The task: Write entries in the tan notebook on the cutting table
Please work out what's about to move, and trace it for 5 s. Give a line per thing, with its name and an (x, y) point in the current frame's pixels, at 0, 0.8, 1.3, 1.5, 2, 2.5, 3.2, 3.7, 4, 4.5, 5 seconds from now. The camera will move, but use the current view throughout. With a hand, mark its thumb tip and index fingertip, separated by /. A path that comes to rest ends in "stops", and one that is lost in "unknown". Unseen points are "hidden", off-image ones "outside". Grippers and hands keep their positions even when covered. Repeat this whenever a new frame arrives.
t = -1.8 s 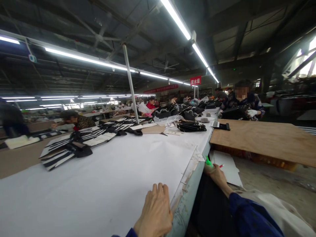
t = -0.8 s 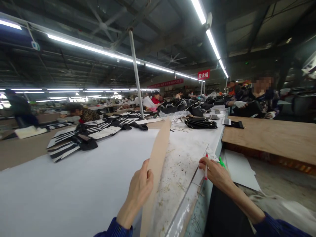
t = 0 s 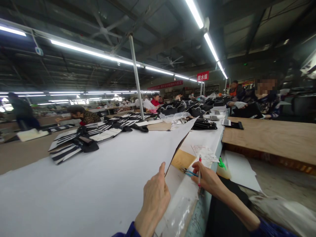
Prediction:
tan notebook: (183, 161) (185, 157) (181, 172) (177, 184) (106, 225) (105, 226) (94, 232) (95, 226) (92, 231) (101, 231) (101, 233)
red and clear pen: (199, 172) (204, 172) (209, 173) (212, 173) (126, 183) (124, 187) (119, 198) (117, 201) (115, 200) (122, 179) (116, 181)
large white paper sheet: (94, 188) (91, 188) outside stops
left hand: (159, 181)/(161, 163) (154, 178)/(156, 161) (183, 196)/(164, 168) (162, 209)/(139, 163) outside/(89, 207) (68, 227)/(85, 215) (55, 228)/(54, 221) (63, 232)/(73, 205) (60, 236)/(79, 210) outside/(75, 209) outside/(75, 208)
right hand: (189, 174)/(189, 169) (188, 154)/(189, 154) unknown

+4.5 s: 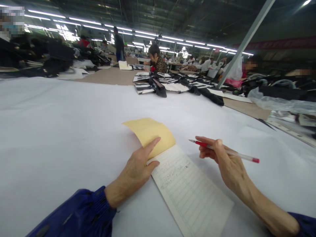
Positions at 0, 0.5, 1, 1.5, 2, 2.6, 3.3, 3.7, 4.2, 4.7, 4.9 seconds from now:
red and clear pen: (225, 151) (218, 148) (232, 160) (233, 164) (220, 173) (215, 185) (215, 186) (214, 189) (217, 180) (215, 187) (213, 180)
left hand: (155, 159)/(158, 138) (156, 159)/(159, 138) (159, 166)/(163, 140) (160, 165)/(163, 140) (160, 165)/(163, 140) (161, 166)/(163, 141) (167, 177)/(162, 140) stops
right hand: (211, 140)/(195, 141) (199, 146)/(200, 153) (201, 160)/(206, 166) (202, 159)/(212, 165) (182, 176)/(196, 181) (178, 183)/(190, 191) (178, 186)/(189, 192) (177, 186)/(187, 192) (179, 181)/(190, 188) (180, 186)/(187, 191) (179, 185)/(188, 189)

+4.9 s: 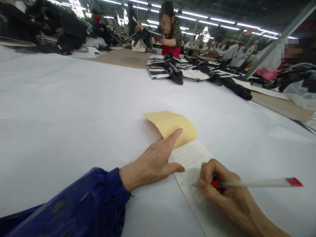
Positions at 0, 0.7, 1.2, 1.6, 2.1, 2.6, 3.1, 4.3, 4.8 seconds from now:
tan notebook: (191, 165) (191, 165) (192, 166) (189, 163) (179, 158) (186, 162) (206, 168) (193, 160) (193, 165)
red and clear pen: (248, 184) (246, 187) (257, 175) (230, 193) (233, 190) (263, 211) (306, 165) (282, 171) (296, 175)
left hand: (182, 169)/(179, 129) (183, 168)/(179, 129) (182, 168)/(178, 129) (162, 140)/(170, 122) (154, 131)/(167, 129) (164, 133)/(171, 133) (184, 154)/(178, 154) (177, 132)/(165, 139) (175, 139)/(165, 144)
right hand: (199, 180)/(210, 186) (199, 178)/(208, 184) (203, 165)/(208, 171) (240, 231)/(204, 182) (221, 198)/(205, 198) (231, 201)/(235, 213) (275, 139)/(257, 154) (262, 149)/(237, 147) (269, 151)/(224, 149)

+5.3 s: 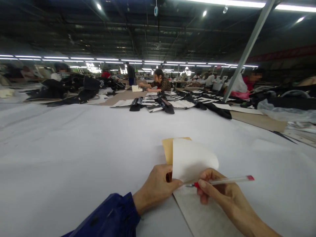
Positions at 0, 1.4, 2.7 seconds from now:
tan notebook: (194, 191) (189, 182) (188, 183)
red and clear pen: (221, 181) (214, 203) (212, 209)
left hand: (180, 181)/(177, 183) (178, 180)/(168, 182) (178, 179)/(169, 182)
right hand: (199, 175)/(202, 184) (190, 187)/(200, 197) (192, 193)/(200, 203)

